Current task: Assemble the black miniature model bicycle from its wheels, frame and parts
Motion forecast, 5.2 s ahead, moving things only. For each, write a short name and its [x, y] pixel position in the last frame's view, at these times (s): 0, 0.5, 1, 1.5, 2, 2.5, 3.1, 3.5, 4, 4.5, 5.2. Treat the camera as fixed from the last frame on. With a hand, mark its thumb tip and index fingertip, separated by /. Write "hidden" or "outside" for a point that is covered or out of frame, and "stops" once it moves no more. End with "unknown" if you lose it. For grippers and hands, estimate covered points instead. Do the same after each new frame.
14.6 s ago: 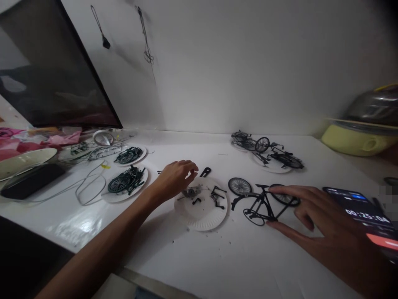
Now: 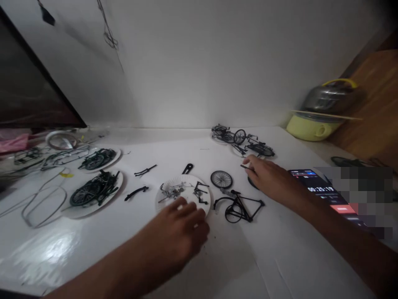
black miniature bicycle frame: [240, 207] [235, 205] [244, 180] [240, 207] [238, 178] [224, 179] [234, 201] [233, 203] [236, 209] stops
black spoked miniature wheel: [221, 179] [221, 179] [222, 177] [196, 174] [204, 178] [208, 178] [217, 191] [218, 194] [219, 197] [220, 196] [222, 193]
small black screwdriver: [248, 167] [238, 169] stops
left hand: [203, 231]/[198, 238] [204, 212]/[204, 212] [223, 187]/[229, 170] [200, 174]/[199, 174] [208, 177]/[207, 170] [212, 179]/[212, 172] [213, 182]/[218, 193] [216, 184]/[218, 199] [218, 187]/[222, 198] [219, 186]/[222, 201] [223, 192]/[217, 191]
right hand: [248, 170]/[245, 167] [244, 218]/[231, 186] [241, 190]/[243, 175] [244, 183]/[248, 187] [247, 171]/[256, 175] [231, 178]/[228, 179] [227, 186]/[227, 196] [224, 191]/[225, 195] [222, 194]/[224, 201] stops

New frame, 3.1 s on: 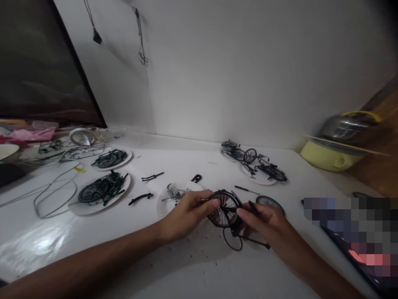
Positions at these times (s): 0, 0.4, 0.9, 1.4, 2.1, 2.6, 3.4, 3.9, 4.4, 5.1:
black miniature bicycle frame: [241, 225] [240, 227] [243, 234] [240, 231] [242, 231] [245, 237] [246, 226] stops
black spoked miniature wheel: [223, 210] [224, 214] [225, 217] [226, 216] [228, 214] [229, 220] [233, 207] [235, 205] [233, 207] [233, 208]
left hand: [221, 201]/[224, 213] [224, 203]/[225, 220] [226, 207]/[229, 220] [227, 205]/[229, 222] [230, 213]/[224, 211] [230, 219]/[224, 212] [189, 163]/[191, 166] [171, 172]/[174, 173] [182, 187]/[182, 193] [182, 186]/[185, 189]
right hand: [235, 207]/[235, 218] [232, 212]/[232, 217] [230, 215]/[230, 223] [230, 216]/[231, 223] [231, 213]/[232, 221] [231, 217]/[227, 221] [235, 208]/[234, 212] [238, 205]/[236, 209] [237, 207]/[233, 209] [236, 209]/[235, 212]

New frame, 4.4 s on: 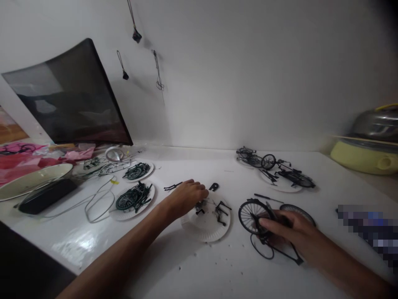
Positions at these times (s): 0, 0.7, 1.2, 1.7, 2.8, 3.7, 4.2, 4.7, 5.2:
black miniature bicycle frame: [270, 233] [270, 234] [272, 235] [272, 232] [255, 230] [254, 238] stops
black spoked miniature wheel: [254, 217] [254, 218] [255, 217] [252, 215] [239, 213] [235, 226] stops
thin silver wire bicycle part: hidden hidden hidden [197, 192] [221, 192] [224, 202] stops
left hand: [201, 196]/[201, 203] [200, 196]/[203, 198] [200, 193]/[203, 198] [198, 190]/[202, 193] [226, 197]/[225, 197] [228, 199]/[226, 197] [230, 201]/[225, 198] stops
right hand: [258, 216]/[254, 219] [257, 218]/[256, 222] [260, 216]/[257, 220] [255, 214]/[256, 213] [242, 213]/[242, 219] [239, 227]/[248, 239] [239, 228]/[247, 241] [241, 230]/[248, 241] [240, 233]/[250, 242]

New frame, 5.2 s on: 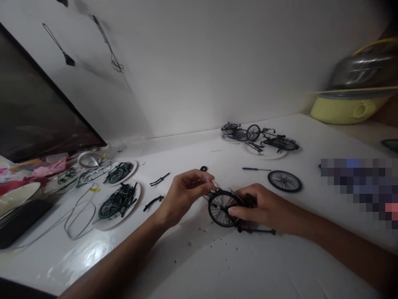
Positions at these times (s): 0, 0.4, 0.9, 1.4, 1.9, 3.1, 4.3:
black miniature bicycle frame: [246, 216] [246, 215] [247, 216] [247, 215] [256, 223] [259, 226] [250, 217]
black spoked miniature wheel: [224, 208] [224, 208] [224, 209] [225, 210] [232, 220] [234, 223] [228, 206]
thin silver wire bicycle part: [210, 183] [207, 182] [207, 182] [219, 190] hidden hidden hidden
left hand: [216, 184]/[214, 181] [217, 187]/[214, 182] [219, 189]/[215, 179] [219, 192]/[226, 190] [219, 205]/[230, 208] [218, 210]/[237, 215] [225, 202]/[224, 188]
right hand: [230, 213]/[241, 219] [230, 212]/[241, 217] [229, 211]/[240, 217] [231, 214]/[242, 216] [234, 220]/[240, 220] [239, 222]/[243, 223] [235, 208]/[235, 214]

